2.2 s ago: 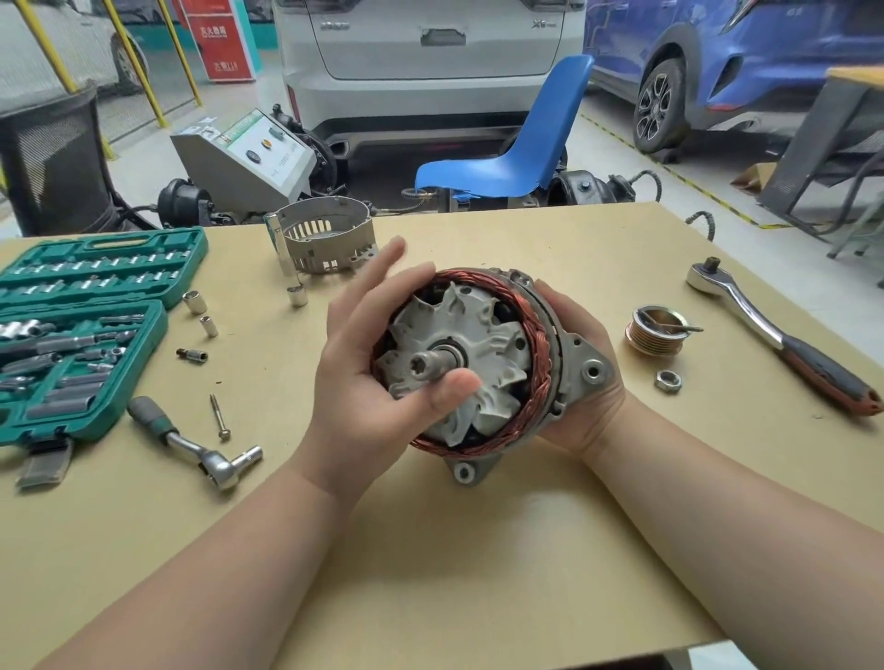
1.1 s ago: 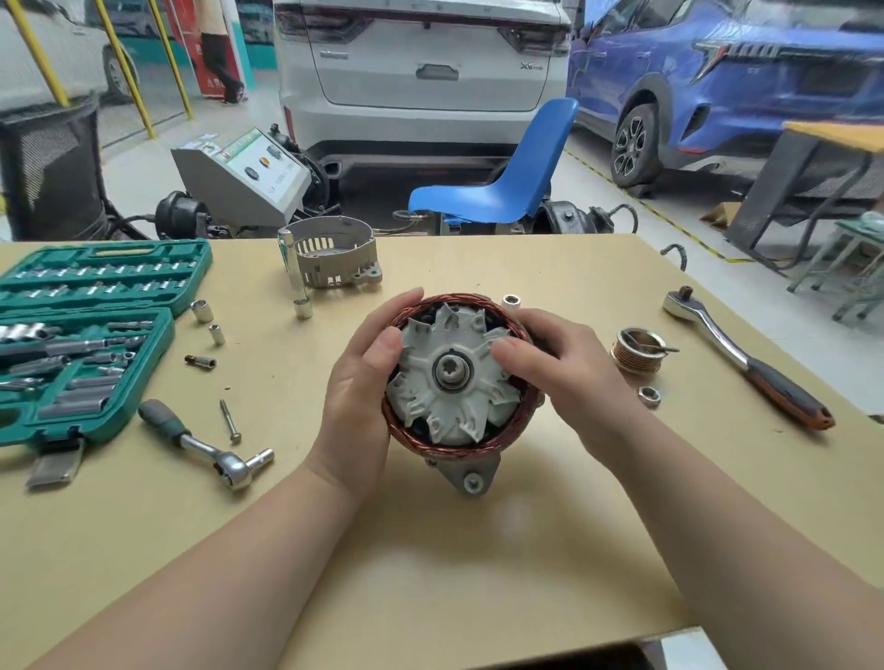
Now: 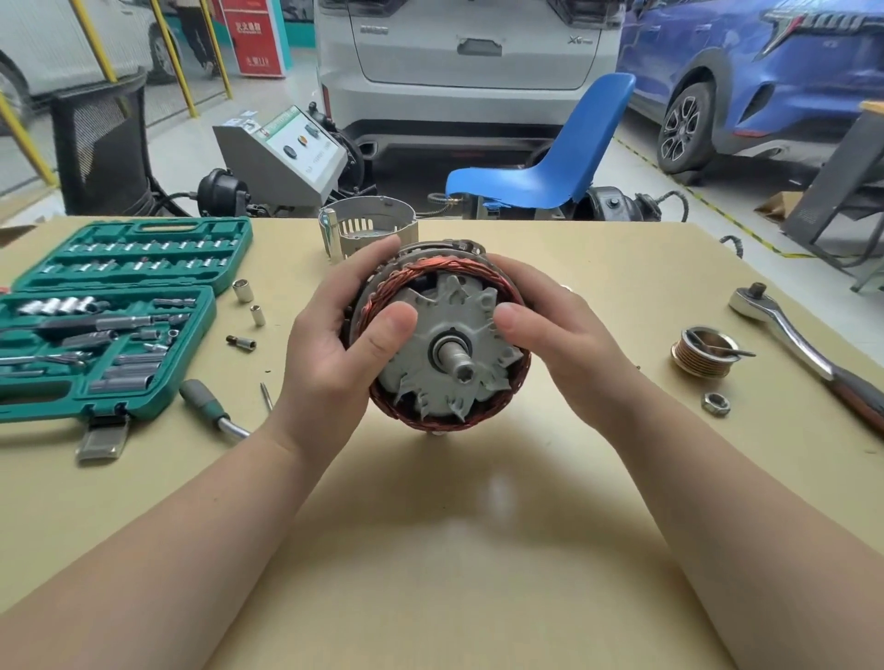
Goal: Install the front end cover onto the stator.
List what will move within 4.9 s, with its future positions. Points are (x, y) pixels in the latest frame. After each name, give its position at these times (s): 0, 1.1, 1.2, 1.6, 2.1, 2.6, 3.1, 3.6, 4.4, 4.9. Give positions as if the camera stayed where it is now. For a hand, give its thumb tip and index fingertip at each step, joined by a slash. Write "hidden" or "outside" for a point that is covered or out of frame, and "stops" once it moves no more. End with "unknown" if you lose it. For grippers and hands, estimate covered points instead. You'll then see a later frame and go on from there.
alternator body with copper-wound stator and rotor: (437, 338) (424, 343) (429, 343) (422, 339) (406, 341) (413, 340) (426, 342) (461, 338) (458, 360) (463, 352)
left hand: (410, 299)/(396, 251) (331, 244)/(378, 253) (370, 266)/(424, 274) (363, 280)/(420, 275) (333, 265)/(416, 273) (344, 279)/(402, 269) (356, 277)/(401, 270) (364, 275)/(406, 253) (381, 287)/(421, 288) (379, 273)/(434, 272)
right hand: (493, 316)/(467, 274) (450, 367)/(484, 264) (475, 342)/(498, 263) (480, 309)/(498, 250) (436, 325)/(468, 270) (470, 268)/(471, 271) (490, 286)/(479, 279) (514, 286)/(497, 274) (516, 326)/(501, 298) (529, 308)/(510, 271)

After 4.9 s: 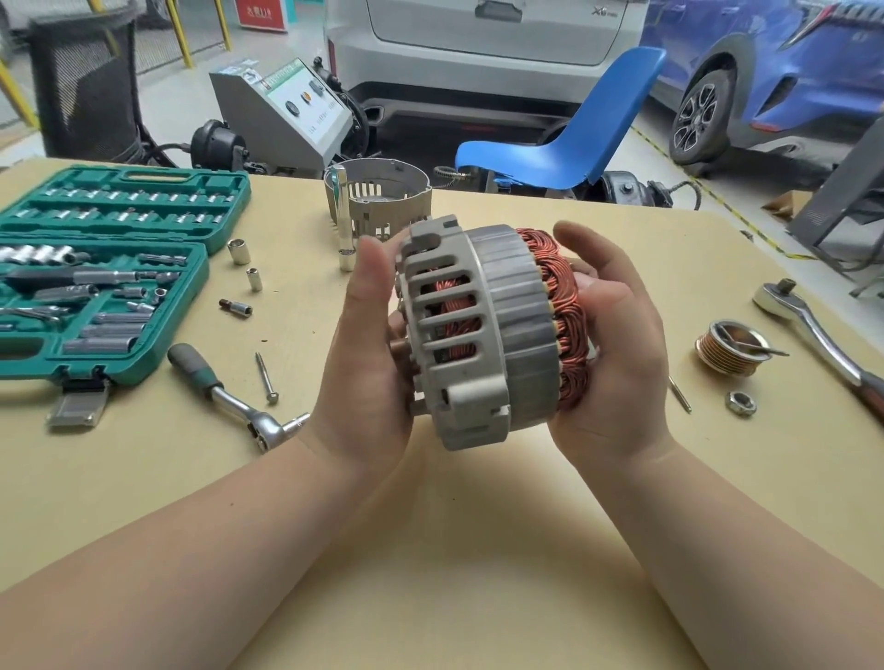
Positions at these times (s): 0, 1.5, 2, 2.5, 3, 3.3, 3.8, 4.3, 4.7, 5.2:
alternator body with copper-wound stator and rotor: (490, 332) (457, 328) (458, 323) (382, 316) (387, 313) (373, 315) (368, 324) (374, 327) stops
left hand: (411, 232)/(460, 240) (373, 239)/(437, 254) (348, 232)/(418, 248) unknown
right hand: (568, 287)/(546, 244) (541, 279)/(505, 246) (526, 277)/(510, 266) (486, 293)/(466, 272) (495, 292)/(486, 272) (473, 276)/(479, 282) (363, 391)/(383, 167) (363, 406)/(374, 216) (360, 394)/(370, 188) (378, 406)/(399, 184)

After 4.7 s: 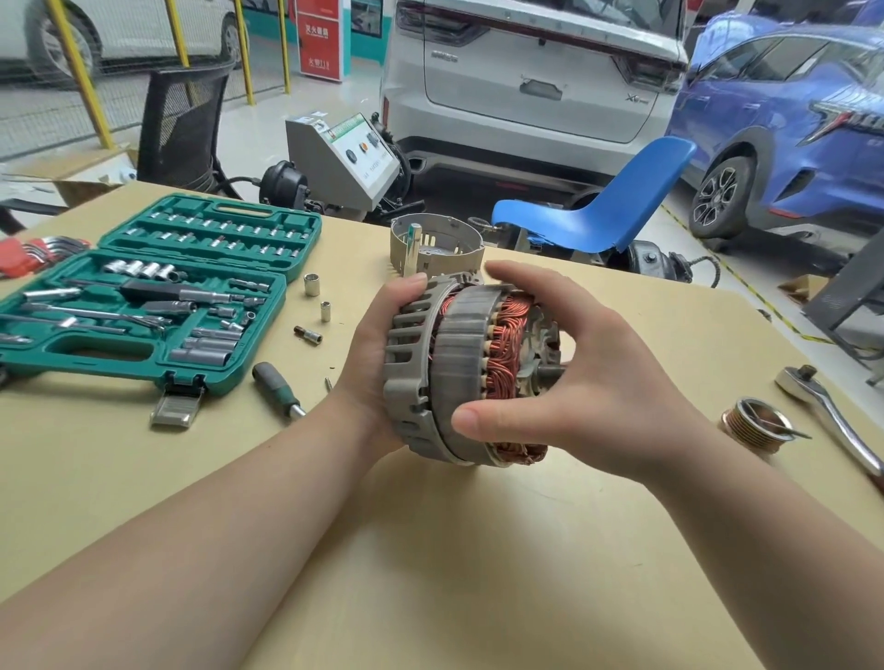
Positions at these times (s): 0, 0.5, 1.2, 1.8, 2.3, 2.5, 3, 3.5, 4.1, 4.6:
alternator body with copper-wound stator and rotor: (463, 370) (464, 366) (479, 369) (477, 374) (483, 373) (484, 376) (478, 380) (475, 384) (495, 382) (505, 394)
left hand: (436, 278)/(481, 299) (436, 267)/(485, 300) (448, 290)/(487, 315) (450, 292)/(490, 316) (445, 294)/(482, 319) (446, 296)/(481, 318) (440, 286)/(488, 313) (446, 289)/(483, 320) (443, 290)/(496, 319) (464, 297)/(498, 332)
right hand: (467, 429)/(483, 264) (478, 441)/(505, 262) (514, 427)/(513, 275) (526, 464)/(495, 310) (557, 312)/(544, 277) (584, 260)/(534, 291) (511, 274)/(479, 297) (508, 282)/(465, 271) (568, 331)/(578, 399) (592, 368)/(581, 399)

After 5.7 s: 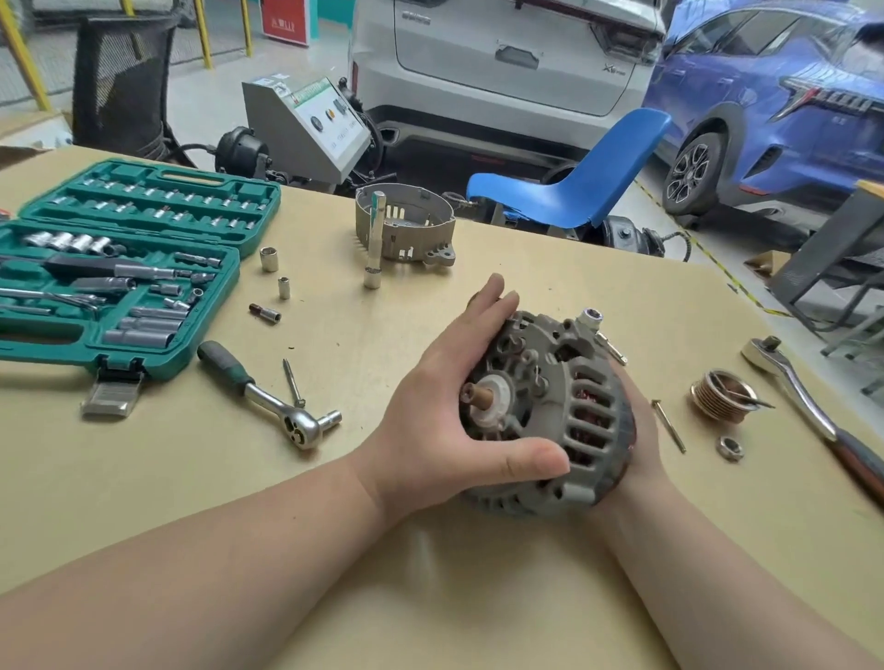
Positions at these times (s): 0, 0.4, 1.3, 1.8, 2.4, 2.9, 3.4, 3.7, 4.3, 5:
alternator body with copper-wound stator and rotor: (547, 414) (549, 402) (498, 384) (447, 360) (439, 359) (444, 363) stops
left hand: (573, 452)/(516, 293) (579, 431)/(512, 291) (455, 290)/(506, 326) (481, 299)/(451, 257) (424, 288)/(433, 262) (414, 294)/(437, 280) (419, 280)/(441, 283) (415, 285)/(438, 282) (413, 290)/(435, 287) (421, 290)/(440, 284)

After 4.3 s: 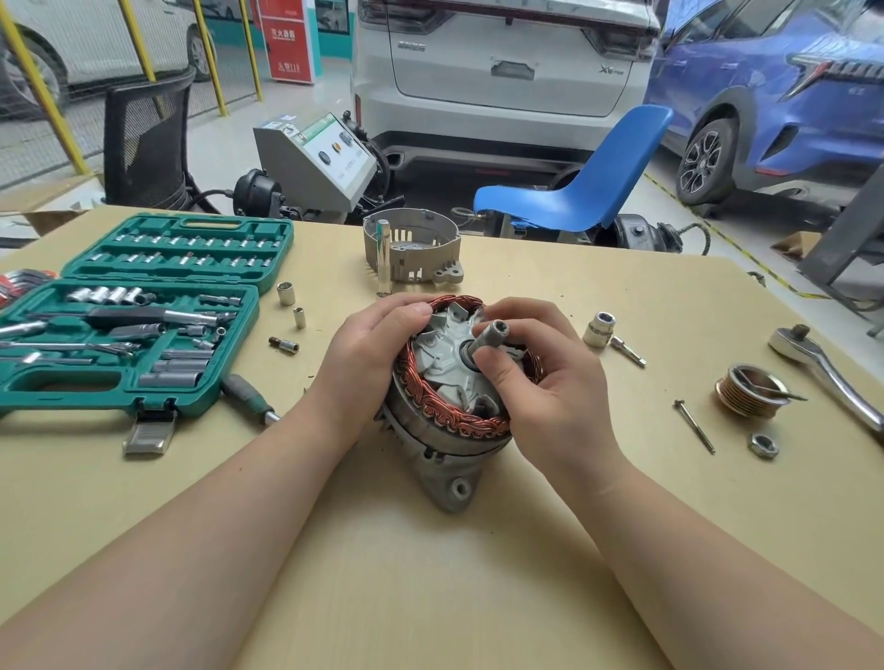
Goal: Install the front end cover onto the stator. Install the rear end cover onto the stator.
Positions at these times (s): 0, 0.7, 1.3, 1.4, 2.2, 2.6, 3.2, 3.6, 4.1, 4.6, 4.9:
alternator body with copper-wound stator and rotor: (456, 387) (458, 386) (464, 385) (464, 386) (464, 382) (464, 382) (462, 385) (457, 385) (469, 441) stops
slotted grey aluminium end cover: (413, 244) (413, 244) (413, 244) (413, 244) (421, 240) (528, 190) (667, 251) (663, 241) (599, 258) (649, 203) (657, 221)
left hand: (420, 313)/(443, 308) (428, 313)/(447, 305) (430, 304)/(449, 303) (429, 299)/(449, 299) (400, 287)/(451, 309) (404, 286)/(454, 307) (406, 291)/(446, 312) (420, 341)/(442, 332) (504, 159)/(522, 198) (518, 72)/(580, 118) (577, 125)/(622, 107)
right hand: (481, 345)/(476, 338) (479, 343)/(478, 321) (536, 301)/(508, 309) (548, 227)/(520, 241) (450, 248)/(451, 263) (535, 245)/(498, 268) (624, 315)/(571, 321) (630, 312)/(591, 304) (642, 310)/(623, 281) (644, 301)/(728, 226) (745, 265)/(634, 219)

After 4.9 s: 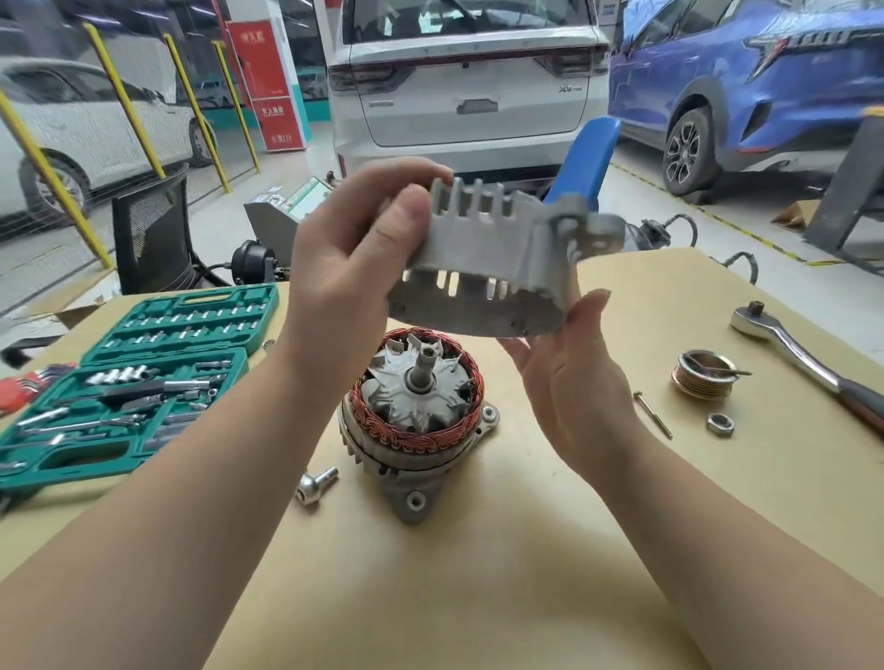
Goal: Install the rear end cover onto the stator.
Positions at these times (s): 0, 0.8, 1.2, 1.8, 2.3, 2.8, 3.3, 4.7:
alternator body with copper-wound stator and rotor: (416, 412) (416, 412) (416, 412) (416, 412) (416, 412) (384, 464) (384, 468) (393, 464)
slotted grey aluminium end cover: (481, 257) (406, 338) (413, 367) (420, 364) (425, 372) stops
left hand: (415, 193)/(446, 174) (346, 252)/(385, 254) (347, 285)/(390, 290) (360, 283)/(407, 293) (370, 295)/(410, 298) (370, 301)/(414, 307) (344, 315)/(394, 319) (362, 326)/(394, 334)
right hand: (592, 273)/(531, 242) (442, 405)/(445, 308) (441, 429)/(445, 329) (448, 437)/(459, 312) (456, 456)/(448, 318) (446, 473)/(443, 330) (478, 447)/(456, 325) (471, 362)/(468, 316)

